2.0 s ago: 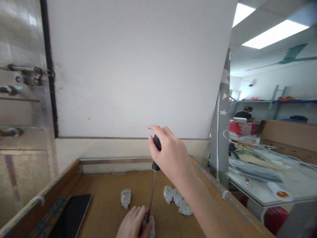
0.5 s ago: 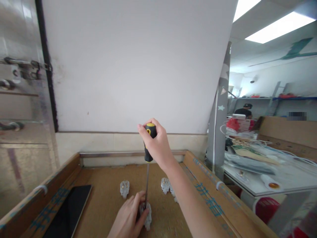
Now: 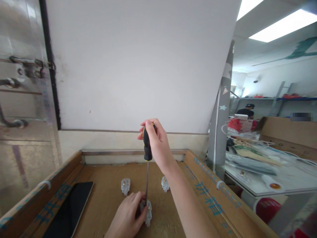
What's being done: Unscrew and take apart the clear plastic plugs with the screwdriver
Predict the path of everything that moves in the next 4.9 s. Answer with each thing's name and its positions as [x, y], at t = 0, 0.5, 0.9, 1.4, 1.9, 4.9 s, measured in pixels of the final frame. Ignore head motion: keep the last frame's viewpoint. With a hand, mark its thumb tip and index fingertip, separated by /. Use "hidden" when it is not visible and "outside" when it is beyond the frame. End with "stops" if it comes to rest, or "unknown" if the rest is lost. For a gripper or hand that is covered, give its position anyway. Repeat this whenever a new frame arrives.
left hand: [144, 206]/[146, 201] [145, 206]/[147, 203] [146, 210]/[147, 202] [146, 208]/[147, 202] [147, 207]/[147, 203] [147, 198]/[146, 204]
right hand: [147, 121]/[142, 126] [154, 117]/[141, 120] [142, 121]/[145, 124] [146, 120]/[151, 125] [148, 120]/[138, 121] unknown

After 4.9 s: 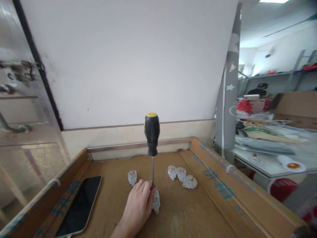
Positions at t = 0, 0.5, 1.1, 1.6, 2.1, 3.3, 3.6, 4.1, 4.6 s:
black and yellow screwdriver: [153, 153] [168, 164] [153, 157] [153, 158] [154, 158] [171, 139] [167, 149] [171, 150] [179, 149]
clear plastic plug: [156, 200] [158, 203] [156, 199] [156, 200] [156, 200] [155, 199] [155, 198] [155, 198] [153, 182]
left hand: [155, 189]/[156, 194] [157, 191]/[159, 195] [161, 202]/[157, 194] [161, 209]/[157, 194] [162, 216]/[156, 193] [161, 212]/[157, 192] [162, 214]/[157, 193] [162, 214]/[157, 190] [157, 193]/[155, 172]

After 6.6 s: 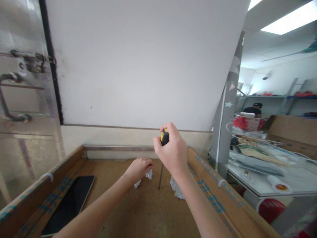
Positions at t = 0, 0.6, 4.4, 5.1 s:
black and yellow screwdriver: [163, 157] [159, 159] [174, 156] [178, 161]
right hand: [161, 137]/[160, 132] [157, 139]/[155, 133] [179, 136]/[181, 132] [181, 142]/[183, 138]

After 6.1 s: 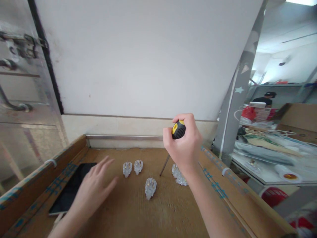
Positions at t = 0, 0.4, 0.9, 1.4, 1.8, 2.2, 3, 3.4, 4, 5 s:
black and yellow screwdriver: [171, 150] [167, 149] [161, 155] [165, 152] [158, 153] [162, 152] [156, 139] [158, 139] [157, 139] [154, 139]
left hand: [114, 178]/[114, 162] [150, 193]/[154, 180] [149, 194]/[153, 178] [149, 195]/[151, 180] [149, 195]/[152, 178] [149, 194]/[151, 180] [149, 193]/[150, 180] [150, 188]/[151, 181] [150, 188]/[150, 181] [150, 188]/[151, 178]
right hand: [172, 129]/[173, 123] [169, 128]/[168, 124] [174, 125]/[173, 127] [180, 120]/[179, 123] [170, 121]/[166, 124] [174, 121]/[172, 124] [157, 107]/[156, 107] [156, 116]/[161, 118] [154, 114]/[149, 113] [155, 127]/[151, 125]

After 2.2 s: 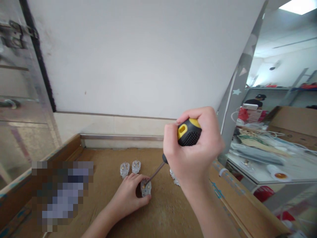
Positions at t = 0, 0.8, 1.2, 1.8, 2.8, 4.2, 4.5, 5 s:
black and yellow screwdriver: [167, 157] [159, 142] [161, 141] [160, 142] [157, 142] [153, 142] [157, 142] [156, 141]
left hand: [147, 196]/[150, 181] [147, 195]/[149, 182] [148, 190]/[149, 182] [148, 190]/[148, 182] [148, 189]/[150, 179] [147, 188]/[150, 181] [147, 186]/[150, 181] [146, 185]/[150, 180]
right hand: [180, 124]/[179, 128] [159, 107]/[159, 107] [159, 117]/[163, 119] [156, 115]/[151, 114] [158, 129]/[153, 126] [151, 131]/[145, 120] [157, 129]/[153, 122] [157, 129]/[150, 121]

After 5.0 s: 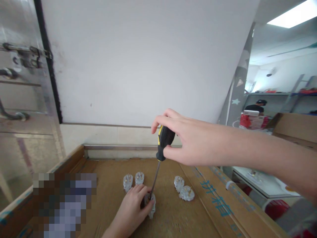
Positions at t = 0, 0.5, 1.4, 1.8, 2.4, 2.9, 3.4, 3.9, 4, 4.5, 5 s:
black and yellow screwdriver: [160, 157] [162, 155] [160, 158] [161, 159] [162, 157] [167, 147] [183, 198] [196, 206] stops
clear plastic plug: [151, 204] [150, 204] [151, 204] [150, 204] [150, 205] [150, 204] [150, 204] [150, 204] [150, 204] [155, 193] [151, 199]
left hand: [150, 200]/[153, 194] [150, 205]/[152, 194] [150, 204]/[152, 193] [150, 204]/[153, 193] [150, 204]/[152, 193] [146, 192]/[150, 189] [141, 189]/[144, 184] [139, 188]/[142, 183] [138, 188]/[141, 183] [141, 211]/[148, 188] [151, 221]/[149, 195]
right hand: [161, 145]/[154, 136] [163, 140]/[154, 130] [159, 144]/[151, 131] [161, 144]/[152, 135] [164, 142]/[155, 135] [171, 130]/[161, 122] [197, 207]/[183, 204] unknown

